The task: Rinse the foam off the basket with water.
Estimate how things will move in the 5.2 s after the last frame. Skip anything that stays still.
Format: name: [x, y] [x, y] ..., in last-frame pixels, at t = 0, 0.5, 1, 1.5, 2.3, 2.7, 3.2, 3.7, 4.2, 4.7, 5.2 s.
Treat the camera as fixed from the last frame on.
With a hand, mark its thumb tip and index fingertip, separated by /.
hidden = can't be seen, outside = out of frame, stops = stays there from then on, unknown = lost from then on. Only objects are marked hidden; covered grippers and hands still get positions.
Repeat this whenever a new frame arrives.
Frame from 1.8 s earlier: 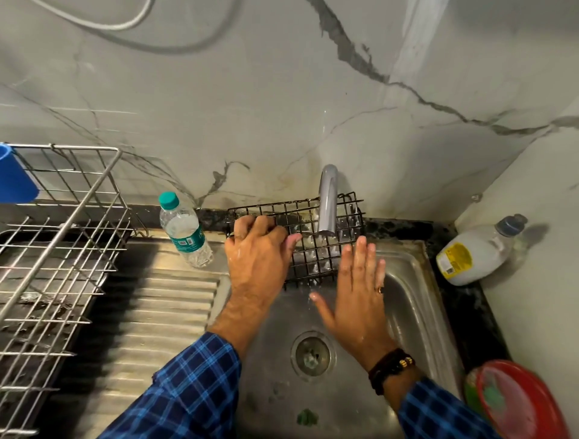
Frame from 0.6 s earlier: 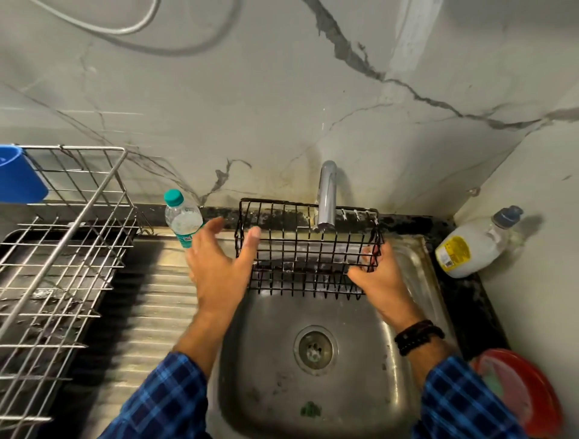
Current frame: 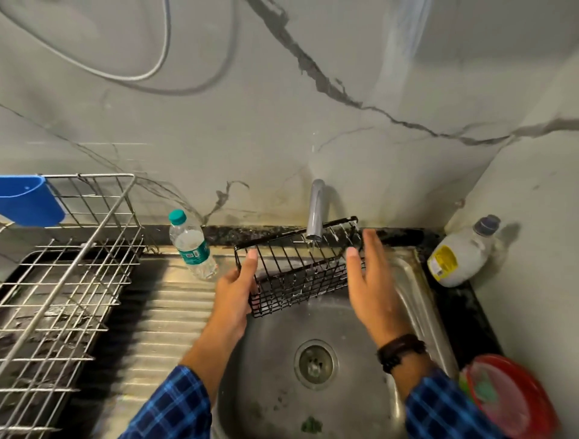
black wire basket: [301, 267] [266, 282] [272, 284] [283, 286] [293, 281] [292, 281] [260, 286] [312, 283] [313, 269] [312, 253] [331, 270]
left hand: [258, 250]/[268, 269] [215, 258]/[217, 290] [222, 268]/[218, 288] [246, 262]/[235, 289] [223, 255]/[250, 273] [245, 277]/[231, 252] [208, 297]/[200, 262] [259, 292]/[267, 269] [255, 280]/[258, 273] [252, 260]/[252, 253] [270, 274]/[272, 264]
right hand: [351, 247]/[366, 226] [285, 272]/[291, 245] [329, 255]/[353, 233] [257, 271]/[266, 237] [362, 276]/[354, 266] [350, 287]/[353, 302] [309, 266]/[309, 252] [284, 273]/[319, 257] [332, 251]/[328, 255] [328, 259]/[334, 253] [316, 284]/[312, 273]

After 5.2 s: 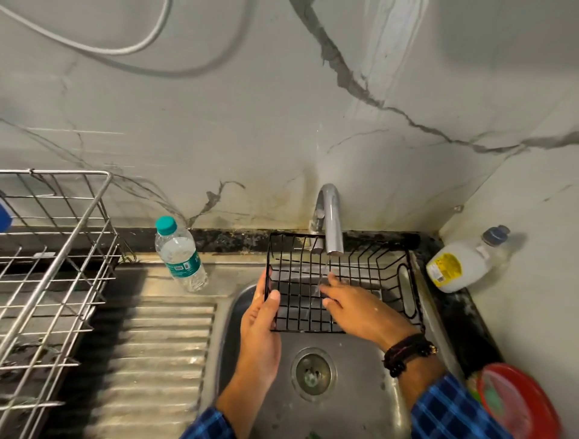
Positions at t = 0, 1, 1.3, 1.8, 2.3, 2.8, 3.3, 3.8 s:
black wire basket: [344, 283] [288, 271] [291, 271] [310, 267] [323, 275] [324, 273] [308, 304] [343, 299]
left hand: [282, 292]/[277, 277] [231, 287]/[220, 270] [232, 284]/[220, 264] [251, 286]/[240, 251] [268, 287]/[248, 257] [265, 278]/[248, 249] [251, 316]/[242, 286] [281, 311]/[288, 298]
right hand: [326, 298]/[318, 284] [318, 268]/[312, 269] [319, 296]/[319, 300] [323, 279]/[311, 254] [298, 291]/[291, 289] [320, 276]/[319, 292] [273, 302]/[301, 267] [334, 274]/[328, 280]

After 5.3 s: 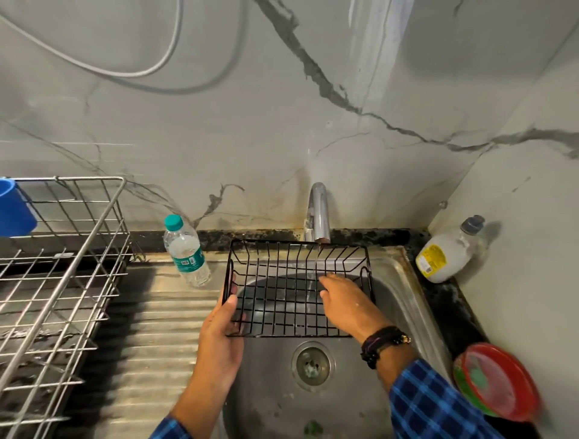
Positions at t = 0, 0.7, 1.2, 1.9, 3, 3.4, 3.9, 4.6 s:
black wire basket: [299, 289] [284, 290] [300, 277] [292, 279] [284, 268] [270, 269] [276, 270] [299, 274]
left hand: [236, 301]/[245, 286] [229, 305]/[223, 283] [238, 292]/[247, 280] [230, 303]/[238, 288] [209, 281]/[220, 267] [197, 287]/[209, 270] [204, 286]/[206, 271] [226, 289]/[232, 275]
right hand: [323, 288]/[319, 274] [304, 321]/[300, 310] [314, 284]/[314, 269] [290, 285]/[305, 249] [309, 280]/[307, 266] [304, 280]/[303, 287] [308, 283]/[307, 290] [275, 289]/[273, 270]

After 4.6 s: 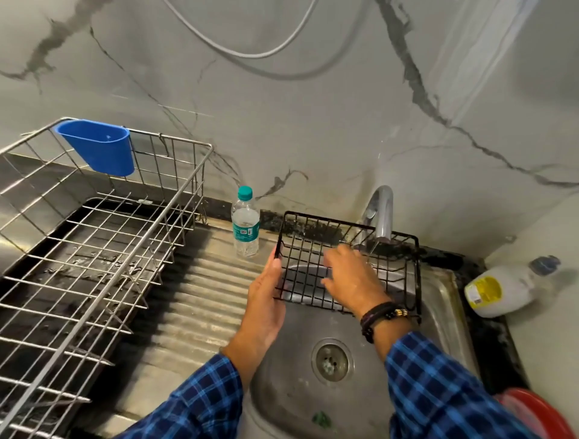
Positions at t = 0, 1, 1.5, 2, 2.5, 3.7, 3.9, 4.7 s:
black wire basket: [348, 267] [405, 301] [387, 290] [379, 306] [374, 304] [368, 288] [376, 278] [392, 269]
left hand: [282, 262]/[286, 252] [336, 274]/[351, 271] [321, 273]/[334, 268] [310, 270]/[326, 279] [312, 254]/[325, 277] [307, 258]/[309, 273] [305, 253]/[315, 268] [331, 238]/[336, 256]
right hand: [321, 276]/[323, 258] [372, 261]/[365, 256] [377, 237]/[377, 233] [378, 246]/[382, 251] [355, 303]/[345, 285] [432, 296]/[422, 285] [443, 290]/[441, 281] [448, 274]/[449, 280]

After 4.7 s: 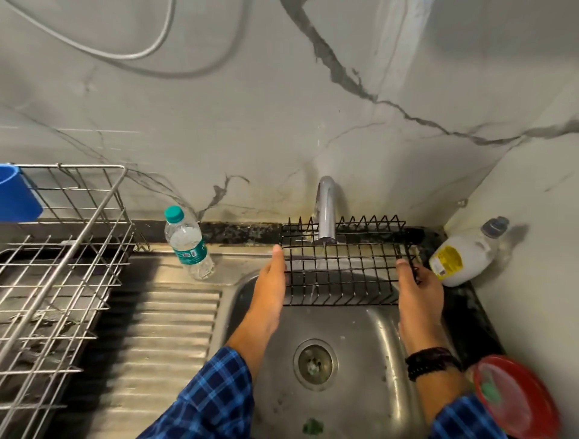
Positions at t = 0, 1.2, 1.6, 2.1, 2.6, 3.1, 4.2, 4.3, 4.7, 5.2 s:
black wire basket: [349, 262] [347, 249] [338, 266] [275, 289] [272, 287] [291, 271] [305, 289] [307, 288] [336, 302] [366, 322]
left hand: [278, 244]/[292, 259] [282, 239]/[305, 256] [270, 252]/[288, 264] [206, 285]/[230, 293] [195, 277]/[230, 276] [223, 254]/[229, 245] [231, 254]/[257, 265] [232, 266]/[256, 277] [267, 291]/[277, 285] [315, 261]/[324, 251]
right hand: [403, 259]/[407, 261] [318, 299]/[323, 262] [376, 239]/[401, 236] [330, 251]/[345, 246] [344, 252]/[329, 254] [320, 248]/[346, 231] [370, 294]/[365, 283] [373, 280]/[375, 269] [386, 278]/[383, 302] [429, 324]/[416, 333]

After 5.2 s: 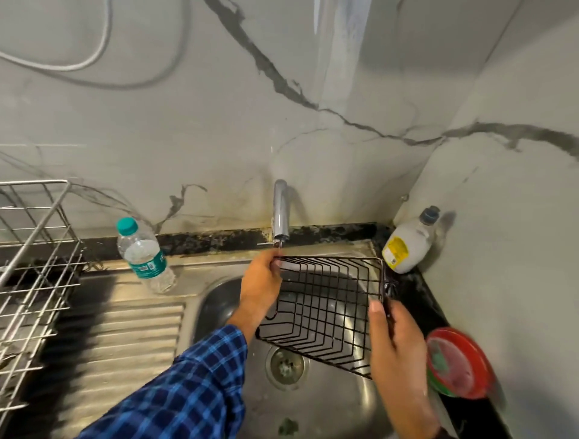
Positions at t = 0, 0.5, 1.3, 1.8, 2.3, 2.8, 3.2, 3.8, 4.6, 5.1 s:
black wire basket: [326, 312] [334, 320] [278, 303] [288, 316] [288, 310] [278, 285] [289, 295] [289, 281] [272, 303] [268, 293]
left hand: [276, 261]/[285, 251] [277, 276]/[292, 265] [258, 261]/[263, 255] [278, 264]/[296, 247] [257, 253]/[274, 270] [250, 271]/[259, 267] [253, 285]/[266, 307] [239, 257]/[235, 277] [263, 276]/[256, 271] [216, 293]/[230, 288]
right hand: [375, 304]/[367, 314] [377, 314]/[371, 334] [308, 250]/[303, 267] [296, 271]/[299, 285] [275, 264]/[274, 254] [307, 273]/[313, 253] [314, 260]/[312, 239] [309, 275]/[296, 248] [272, 252]/[268, 243] [290, 281]/[296, 254]

